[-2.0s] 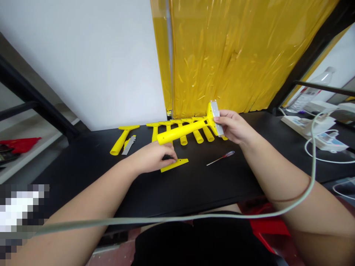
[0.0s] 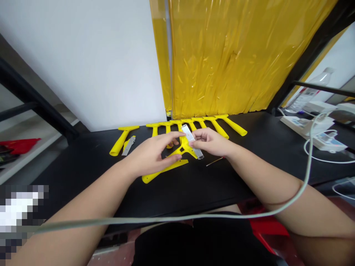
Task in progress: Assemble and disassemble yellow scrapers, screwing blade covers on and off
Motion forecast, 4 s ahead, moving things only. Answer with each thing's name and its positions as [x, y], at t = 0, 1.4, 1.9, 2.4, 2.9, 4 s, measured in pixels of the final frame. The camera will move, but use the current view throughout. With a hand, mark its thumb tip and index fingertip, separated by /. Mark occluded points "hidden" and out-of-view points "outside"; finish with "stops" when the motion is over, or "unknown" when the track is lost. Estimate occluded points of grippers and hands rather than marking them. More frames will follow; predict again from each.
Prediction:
yellow scraper handle: [173, 155] [167, 141] [176, 146] [175, 147] [177, 148] [181, 152]
metal scraper blade: [192, 141] [177, 134] [186, 142] [186, 147] [185, 150] [194, 149]
yellow blade cover: [176, 164] [188, 164] [190, 138] [187, 140] [187, 142] [190, 148]
left hand: [180, 156]/[184, 136] [165, 144]/[172, 132] [172, 150]/[182, 139] [173, 150]/[179, 138] [174, 152]/[184, 143] [175, 155]/[188, 149]
right hand: [187, 148]/[191, 147] [197, 164]/[192, 167] [188, 142]/[192, 137] [186, 145]/[190, 139] [185, 146]/[190, 139] [189, 136]/[193, 134]

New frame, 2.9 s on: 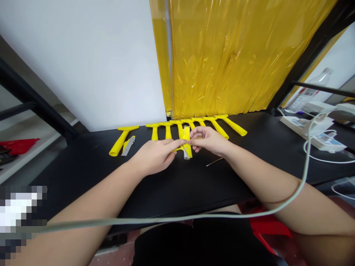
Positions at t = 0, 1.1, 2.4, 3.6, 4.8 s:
metal scraper blade: [185, 151] [194, 150] stops
yellow blade cover: [187, 142] [190, 148] stops
left hand: [174, 152]/[184, 143] [175, 156]/[189, 149] [175, 157]/[189, 153] [175, 156]/[189, 151] [175, 155]/[188, 149]
right hand: [185, 146]/[190, 139] [189, 136]/[193, 134] [190, 138]/[195, 135] stops

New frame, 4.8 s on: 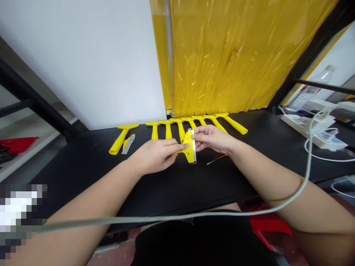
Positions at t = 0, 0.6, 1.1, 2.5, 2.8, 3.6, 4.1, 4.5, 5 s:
yellow scraper handle: [181, 151] [181, 151] [181, 150] [180, 143] [165, 129] [158, 130] [172, 141] [177, 146] [176, 146]
metal scraper blade: [194, 147] [194, 148] [195, 149] [192, 139] [178, 121] [172, 119] [186, 136] [189, 141] [189, 141]
yellow blade cover: [189, 147] [189, 148] [190, 148] [188, 140] [174, 122] [168, 121] [181, 137] [185, 141] [185, 142]
left hand: [175, 154]/[188, 147] [175, 153]/[188, 148] [176, 152]/[188, 147] [176, 148]/[185, 144] [164, 136]/[172, 128] [161, 134]/[168, 125] [169, 145]/[179, 141] [173, 150]/[182, 145] [172, 150]/[183, 146]
right hand: [189, 138]/[192, 139] [189, 143]/[193, 140] [189, 141]/[194, 139] [187, 146]/[190, 142] [186, 138]/[189, 142] [162, 175]/[152, 168] [200, 166]/[186, 165] [203, 153]/[195, 155] [201, 154]/[197, 158]

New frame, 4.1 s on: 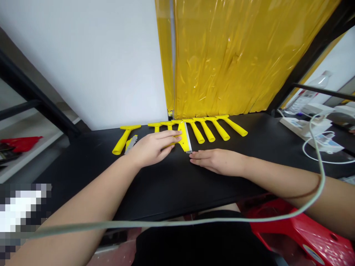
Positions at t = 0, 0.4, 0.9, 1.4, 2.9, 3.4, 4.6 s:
yellow scraper handle: [175, 142] [179, 146] [179, 147] [183, 149] [177, 142] [178, 142] [180, 138]
metal scraper blade: [188, 137] [192, 141] [191, 142] [196, 149] [189, 138] [189, 138] [192, 136]
yellow blade cover: [184, 137] [187, 142] [187, 143] [191, 148] [184, 139] [184, 139] [188, 137]
left hand: [172, 146]/[181, 142] [176, 150]/[185, 146] [175, 151]/[185, 147] [179, 153]/[189, 150] [174, 146]/[182, 143] [175, 146]/[182, 144] [177, 145]/[187, 142]
right hand: [201, 166]/[188, 165] [204, 154]/[196, 155] [202, 155]/[198, 159] [194, 139]/[195, 138] [199, 157]/[198, 159] [199, 158]/[197, 158] [193, 134]/[197, 131]

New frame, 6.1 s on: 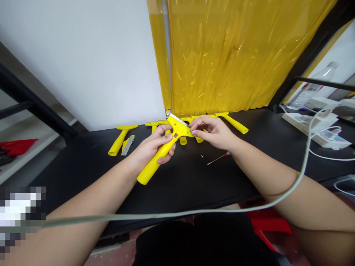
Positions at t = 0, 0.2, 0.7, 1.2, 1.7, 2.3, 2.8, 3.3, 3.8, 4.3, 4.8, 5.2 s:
yellow scraper handle: [163, 151] [163, 151] [160, 150] [160, 151] [162, 152] [163, 154] [163, 159] [162, 157] [157, 150] [161, 151] stops
metal scraper blade: [180, 121] [180, 121] [179, 121] [179, 120] [179, 122] [181, 123] [185, 130] [184, 128] [176, 122] stops
yellow blade cover: [178, 125] [178, 125] [178, 124] [177, 124] [179, 126] [179, 127] [182, 133] [182, 132] [174, 125] stops
small red-handled screwdriver: [220, 157] [220, 157] [220, 157] [220, 157] [220, 157] [220, 157] [220, 157] [220, 157] [219, 158] [194, 131] [193, 134] [194, 134]
small metal screw: [190, 128] [190, 128] [191, 128] [191, 128] [190, 130] [188, 134] [186, 133] [183, 133] [181, 132] [179, 129] stops
left hand: [175, 137]/[172, 129] [175, 137]/[171, 129] [172, 138]/[170, 128] [171, 138]/[170, 127] [173, 140]/[172, 131] [175, 142]/[172, 132] [180, 147]/[172, 138] [180, 143]/[172, 136] [172, 135]/[165, 128] [175, 134]/[164, 129] stops
right hand: [191, 134]/[192, 132] [191, 134]/[192, 131] [191, 133]/[192, 129] [191, 134]/[194, 130] [190, 133]/[192, 130] [188, 139]/[192, 135] [187, 142]/[189, 134] [189, 142]/[188, 129] [224, 161]/[221, 160] [197, 135]/[193, 135] [193, 139]/[192, 141] [192, 139]/[192, 142]

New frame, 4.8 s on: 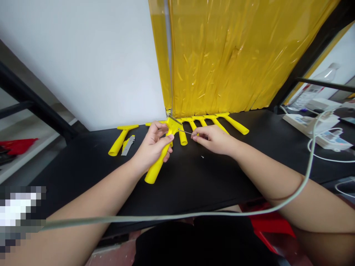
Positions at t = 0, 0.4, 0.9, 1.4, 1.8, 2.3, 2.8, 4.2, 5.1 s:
yellow scraper handle: [163, 153] [162, 154] [162, 155] [162, 153] [162, 153] [162, 153] [162, 152] [159, 150] [155, 147]
metal scraper blade: [175, 120] [175, 121] [177, 123] [176, 122] [175, 121] [174, 120] [174, 121] [169, 118] [168, 118]
yellow blade cover: [174, 124] [173, 125] [174, 127] [173, 126] [173, 126] [171, 125] [172, 125] [167, 122] [166, 121]
small red-handled screwdriver: [194, 134] [194, 134] [194, 135] [195, 134] [194, 131] [194, 130] [196, 130] [191, 131] [199, 149]
small metal screw: [179, 130] [178, 131] [178, 129] [176, 128] [176, 128] [175, 128] [176, 128] [172, 126] [174, 126]
left hand: [177, 136]/[166, 130] [177, 137]/[167, 131] [179, 139]/[168, 135] [176, 138]/[167, 133] [176, 138]/[166, 133] [175, 137]/[165, 133] [175, 137]/[165, 133] [172, 133]/[160, 130] [168, 131]/[163, 125]
right hand: [193, 139]/[193, 142] [193, 139]/[193, 142] [192, 138]/[197, 137] [194, 141]/[198, 135] [195, 130]/[197, 136] [195, 128]/[199, 137] [195, 132]/[200, 129] [190, 130]/[199, 139] [204, 161]/[203, 158]

